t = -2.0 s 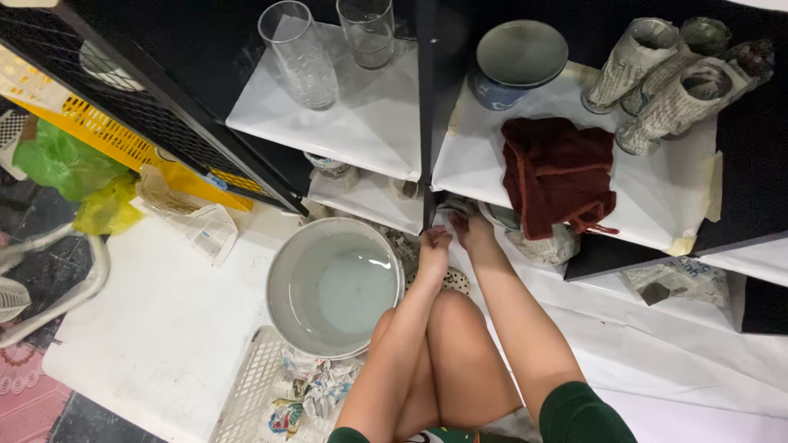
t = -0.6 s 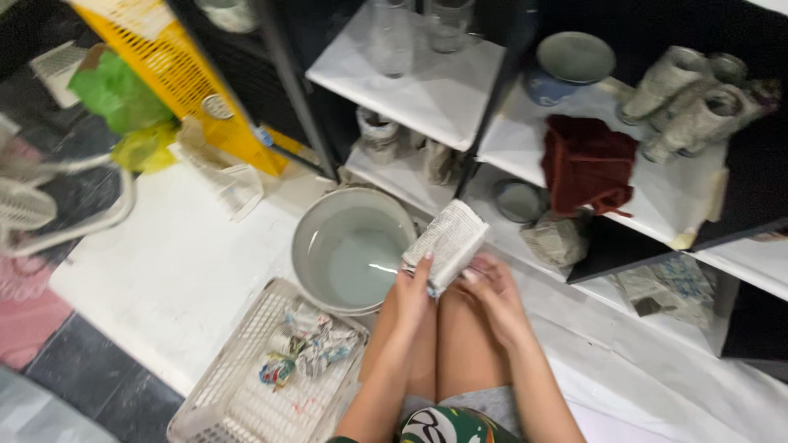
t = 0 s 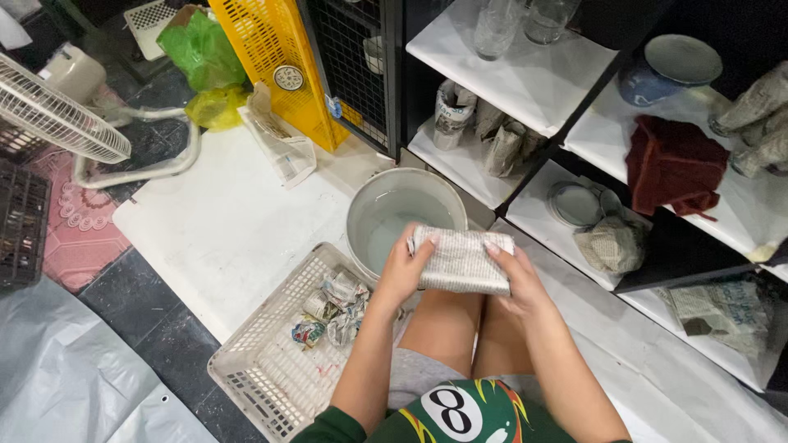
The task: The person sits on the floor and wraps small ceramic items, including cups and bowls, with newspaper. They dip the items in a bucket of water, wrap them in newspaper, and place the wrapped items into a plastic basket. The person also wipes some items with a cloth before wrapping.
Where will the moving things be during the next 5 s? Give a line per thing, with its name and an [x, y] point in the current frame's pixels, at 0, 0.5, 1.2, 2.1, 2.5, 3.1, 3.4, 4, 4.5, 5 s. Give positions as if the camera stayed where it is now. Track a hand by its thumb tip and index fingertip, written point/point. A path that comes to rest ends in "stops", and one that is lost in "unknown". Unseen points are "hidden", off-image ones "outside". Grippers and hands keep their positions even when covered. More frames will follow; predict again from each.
short newspaper-wrapped cup: [462, 261] [417, 288] [300, 343] [299, 334] [291, 330] stops
newspaper-wrapped bowl: [609, 246] [609, 246] [609, 246] [609, 246] [609, 246] [593, 246] [589, 247] [605, 241] [541, 244] [433, 252]
left hand: [433, 239]/[432, 237] [388, 276]/[392, 268] [272, 354]/[288, 360] [286, 335]/[287, 345] [363, 277]/[345, 265] [566, 256]/[574, 252] [563, 255]/[568, 254] [559, 239]/[555, 236] [511, 234]/[523, 234] [413, 274]/[420, 265]
right hand: [492, 247]/[478, 236] [434, 265]/[421, 261] [371, 270]/[374, 270] [465, 223]/[456, 222] [513, 232]/[500, 225] [612, 260]/[592, 265] [609, 251]/[597, 251] [613, 259]/[610, 250] [560, 268]/[552, 254] [469, 252]/[456, 250]

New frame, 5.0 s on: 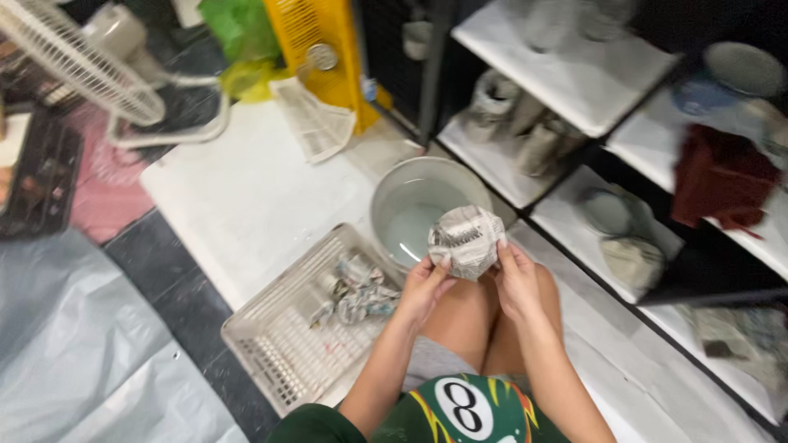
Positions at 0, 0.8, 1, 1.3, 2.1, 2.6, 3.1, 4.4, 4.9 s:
newspaper-wrapped bowl: [467, 241] [330, 283] [326, 281] [334, 271] [355, 269] stops
newspaper-wrapped bowl: [632, 262] [632, 262] [632, 262] [632, 262] [632, 262] [632, 262] [626, 259] [605, 251] [474, 243]
left hand: [445, 260]/[453, 253] [317, 288]/[326, 289] [317, 278]/[326, 280] [328, 267]/[333, 272] [352, 250]/[341, 239] [555, 234]/[560, 232] [608, 259]/[601, 238] [565, 235]/[577, 237] [437, 239]/[454, 230]
right hand: [504, 245]/[490, 242] [413, 233]/[410, 231] [451, 224]/[445, 221] [483, 219]/[476, 216] [558, 232]/[545, 225] [624, 280]/[610, 279] [638, 275]/[628, 275] [615, 278]/[611, 264] [505, 254]/[496, 249]

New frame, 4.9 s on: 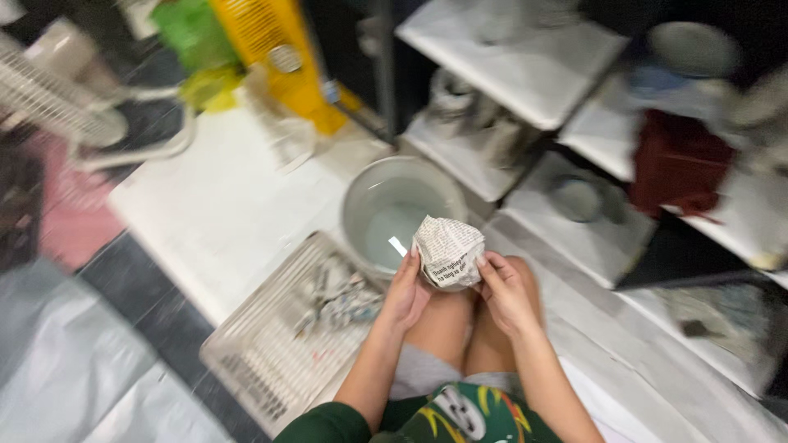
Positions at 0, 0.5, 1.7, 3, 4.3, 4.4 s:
newspaper-wrapped bowl: [448, 252] [318, 284] [327, 271] stops
tall newspaper-wrapped glass with blue headline: [451, 101] [451, 101] [451, 101] [444, 107] [390, 266] [372, 273]
left hand: [411, 250]/[428, 238] [293, 295]/[309, 282] [321, 266]/[304, 268] [465, 121]/[424, 92] [393, 275]/[401, 259] [378, 283]/[380, 267]
right hand: [481, 259]/[472, 254] [368, 257]/[363, 252] [376, 269]/[367, 269] [485, 172]/[479, 165] [418, 296]/[393, 291] [396, 295]/[381, 290]

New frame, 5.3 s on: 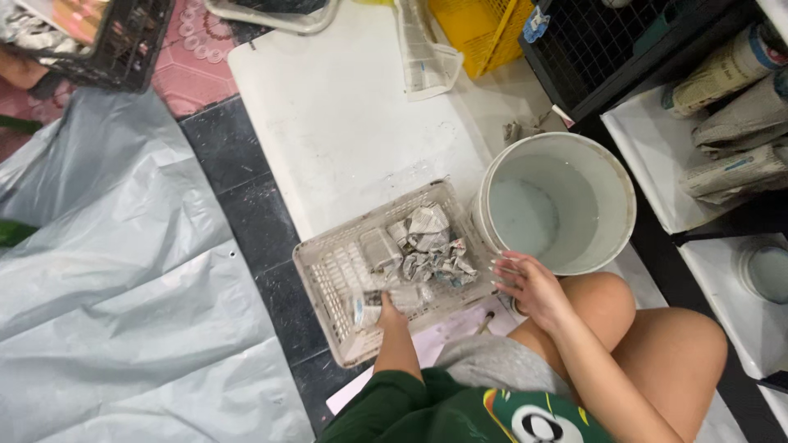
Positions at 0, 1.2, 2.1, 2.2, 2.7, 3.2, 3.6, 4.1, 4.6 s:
small newspaper-wrapped glass with blue stripe: [733, 175] [733, 175] [729, 170] [702, 170] [672, 217] [668, 237] [683, 240] [688, 235] [551, 235]
left hand: [380, 282]/[382, 299] [455, 222]/[430, 214] [628, 210]/[628, 206] [629, 204]/[627, 194] [619, 183]/[653, 183] [614, 208]/[638, 210] [649, 211]/[628, 202] [706, 234]/[641, 176] [562, 243]/[540, 220]
right hand: [517, 262]/[503, 254] [688, 230]/[689, 221] [710, 156]/[707, 182] [694, 161]/[683, 177] [667, 225]/[722, 197] [756, 260]/[758, 238] [782, 272]/[755, 256] [739, 267]/[721, 241] [584, 270]/[584, 251]

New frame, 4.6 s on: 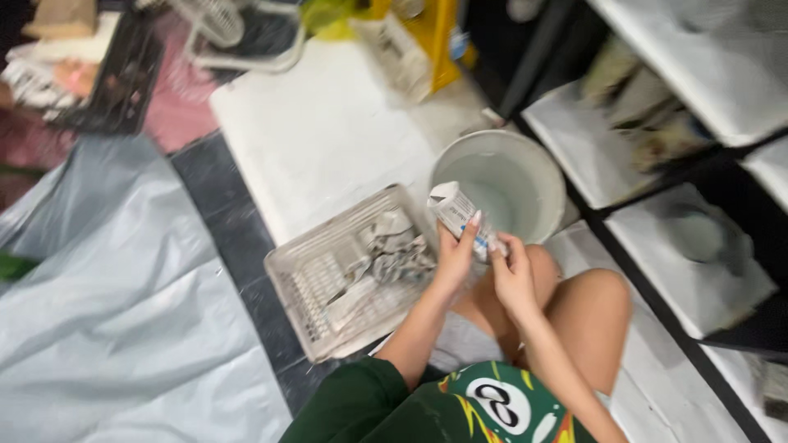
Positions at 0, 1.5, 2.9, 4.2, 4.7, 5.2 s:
small newspaper-wrapped glass with blue stripe: [462, 218] hidden hidden [368, 307] stops
tall newspaper-wrapped glass with red headline: [665, 144] [665, 144] [630, 158] [513, 226] [517, 214] [521, 218]
left hand: [470, 223]/[456, 207] [462, 220]/[465, 202] [590, 184]/[595, 172] [483, 218]/[523, 198] [510, 218]/[498, 193] [512, 216]/[521, 199]
right hand: [493, 246]/[495, 230] [612, 230]/[610, 214] [647, 242]/[622, 230] [564, 251]/[575, 224] [579, 237]/[555, 215] [582, 243]/[559, 216]

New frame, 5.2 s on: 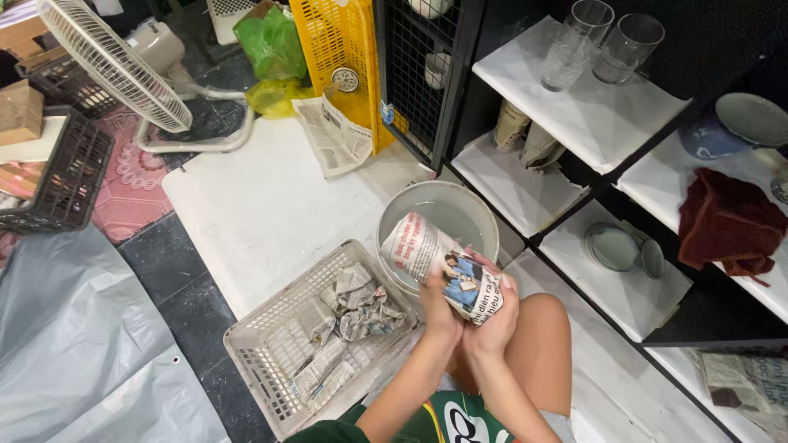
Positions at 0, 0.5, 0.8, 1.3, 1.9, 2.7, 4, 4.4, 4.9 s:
tall newspaper-wrapped glass with red headline: [443, 267] [413, 274] [359, 300] [320, 368] [329, 378] hidden hidden [310, 385] [310, 385]
tall newspaper-wrapped glass with blue-lined rim: [540, 148] [540, 148] [540, 148] [540, 148] [540, 148] [537, 158] [465, 229] [431, 249] [413, 286]
left hand: [439, 266]/[448, 248] [444, 290]/[426, 267] [390, 316]/[367, 291] [328, 397]/[322, 353] [331, 389]/[319, 380] [453, 237]/[459, 224] [462, 252]/[456, 222] [441, 284]/[408, 241] [414, 317]/[413, 271]
right hand: [504, 279]/[481, 259] [470, 291]/[459, 262] [407, 316]/[392, 309] [424, 290]/[411, 280] [505, 221]/[494, 214] [523, 157]/[558, 144] [471, 239]/[473, 218] [431, 257]/[425, 244] [424, 281]/[407, 262]

